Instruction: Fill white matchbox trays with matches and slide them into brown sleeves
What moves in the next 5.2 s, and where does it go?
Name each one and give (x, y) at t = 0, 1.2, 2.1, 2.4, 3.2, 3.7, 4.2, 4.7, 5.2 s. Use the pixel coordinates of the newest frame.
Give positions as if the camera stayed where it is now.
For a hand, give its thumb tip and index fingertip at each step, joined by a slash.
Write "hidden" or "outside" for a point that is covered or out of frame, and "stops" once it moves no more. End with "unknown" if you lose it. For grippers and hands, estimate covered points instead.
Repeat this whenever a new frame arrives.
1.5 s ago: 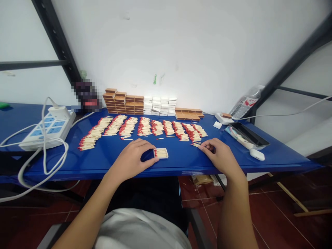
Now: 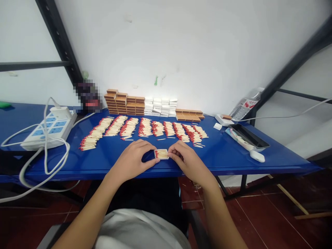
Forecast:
white matchbox tray: (162, 154) (161, 154) (161, 154) (161, 154) (161, 154) (160, 154) (159, 155) (159, 154) (139, 147)
brown matchbox sleeve: hidden hidden hidden hidden hidden hidden (129, 97) (138, 96) (161, 144)
small bunch of red-tipped matches: hidden (197, 142) (179, 149) (162, 151) hidden hidden hidden hidden hidden
left hand: (159, 159)/(158, 152) (159, 159)/(157, 152) (158, 158)/(157, 153) (159, 159)/(157, 153) (158, 159)/(157, 152) (156, 159)/(156, 153) (156, 162)/(155, 154) (156, 160)/(155, 153) (136, 151)/(135, 146)
right hand: (169, 153)/(169, 156) (194, 142)/(192, 142) (184, 147)/(184, 151) (167, 150)/(167, 153) (169, 146)/(170, 150) (164, 115)/(167, 120) (135, 101)/(135, 97) (139, 97)/(140, 97) (165, 142)/(167, 142)

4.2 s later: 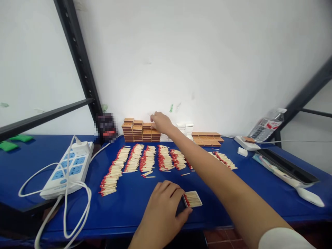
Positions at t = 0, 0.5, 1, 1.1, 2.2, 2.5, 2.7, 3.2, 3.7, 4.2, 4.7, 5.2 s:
white matchbox tray: (192, 200) (192, 199) (169, 191) (172, 194) (179, 203) (179, 207) (179, 207) hidden hidden hidden hidden hidden
brown matchbox sleeve: (147, 124) (156, 123) (197, 189) (199, 196) (198, 206) (200, 211) (199, 211) (183, 223) (227, 186) (245, 186) (262, 187) (262, 187)
brown matchbox sleeve: hidden hidden (149, 133) (149, 133) (149, 133) (149, 133) (149, 133) (149, 133) (149, 133) (149, 133) (148, 133) (162, 179)
left hand: (189, 210)/(187, 198) (189, 206)/(187, 197) (166, 196)/(164, 189) (168, 198)/(165, 192) (174, 213)/(172, 203) (173, 215)/(174, 205) (175, 219)/(175, 203) (181, 235)/(173, 214) (174, 207)/(171, 194) (174, 208)/(171, 199) (173, 209)/(172, 201) (163, 192)/(153, 171)
right hand: (153, 128)/(153, 124) (157, 124)/(157, 123) (198, 184)/(201, 183) (200, 199)/(202, 195) (193, 216)/(193, 199) (195, 220)/(192, 204) (194, 220)/(191, 205) (180, 241)/(176, 217) (222, 189)/(221, 178) (227, 166)/(227, 164) (145, 137)/(150, 130) (164, 185)/(163, 171)

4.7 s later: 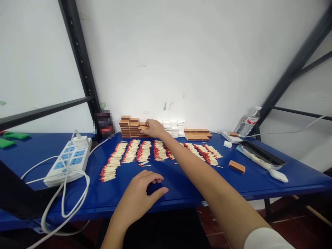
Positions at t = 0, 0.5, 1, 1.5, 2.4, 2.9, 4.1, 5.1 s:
brown matchbox sleeve: (144, 128) (156, 163) (158, 180) (150, 175) hidden hidden (146, 173) (146, 173)
white matchbox tray: (228, 144) (228, 144) (219, 139) (212, 135) (180, 182) stops
left hand: (166, 187)/(165, 182) (157, 173)/(148, 157) (162, 182)/(161, 175) (155, 174)/(156, 167) (172, 188)/(171, 181) (172, 188)/(171, 181) (174, 190)/(174, 181) (175, 190)/(174, 181)
right hand: (141, 131)/(146, 126) (158, 168)/(157, 157) (213, 134)/(217, 137) (215, 142)/(214, 145) (222, 164)/(223, 169) (219, 164)/(220, 167) (197, 174)/(197, 177) (217, 162)/(218, 166)

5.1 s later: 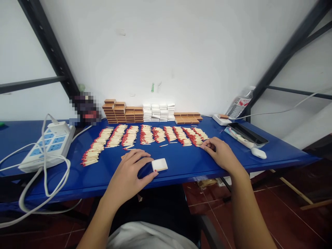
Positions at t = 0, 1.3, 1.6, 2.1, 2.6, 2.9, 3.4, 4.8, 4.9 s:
small bunch of red-tipped matches: (200, 146) (161, 169) hidden hidden hidden hidden hidden hidden hidden
small bunch of red-tipped matches: hidden hidden hidden (201, 145) (197, 149) (197, 150) (160, 167) hidden hidden
right hand: (201, 144)/(202, 148) (171, 160)/(171, 163) (200, 142)/(200, 144) (203, 145)/(203, 147) (200, 148)/(200, 151) (199, 147)/(201, 151) (165, 164)/(165, 167) (201, 144)/(201, 146) (201, 144)/(202, 148)

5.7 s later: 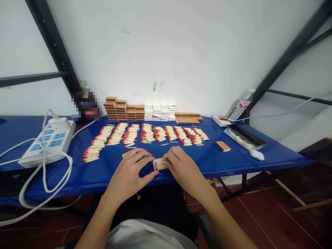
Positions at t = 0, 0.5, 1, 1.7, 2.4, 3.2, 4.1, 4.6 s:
small bunch of red-tipped matches: hidden hidden hidden hidden (196, 146) (161, 163) hidden hidden
right hand: (164, 160)/(164, 164) (183, 150)/(182, 153) (200, 144)/(200, 145) (200, 143)/(199, 145) (194, 145)/(195, 148) (162, 162)/(163, 165) (201, 142)/(200, 142) (203, 144)/(203, 147)

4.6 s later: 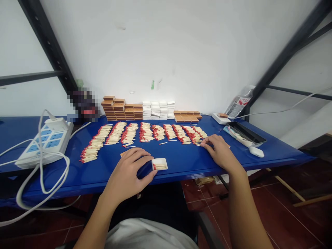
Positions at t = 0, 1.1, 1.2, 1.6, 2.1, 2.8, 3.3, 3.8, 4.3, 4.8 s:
small bunch of red-tipped matches: (199, 144) (197, 145) (197, 146) (189, 148) (160, 162) hidden hidden hidden hidden hidden
small bunch of red-tipped matches: hidden hidden hidden hidden hidden hidden hidden (198, 143) (175, 156) (160, 163)
right hand: (202, 142)/(202, 145) (200, 144)/(200, 146) (200, 144)/(200, 147) (192, 147)/(193, 150) (168, 158)/(168, 160) (201, 143)/(200, 144) (200, 142)/(198, 143) (200, 141)/(200, 144) (180, 153)/(180, 156) (166, 157)/(164, 160)

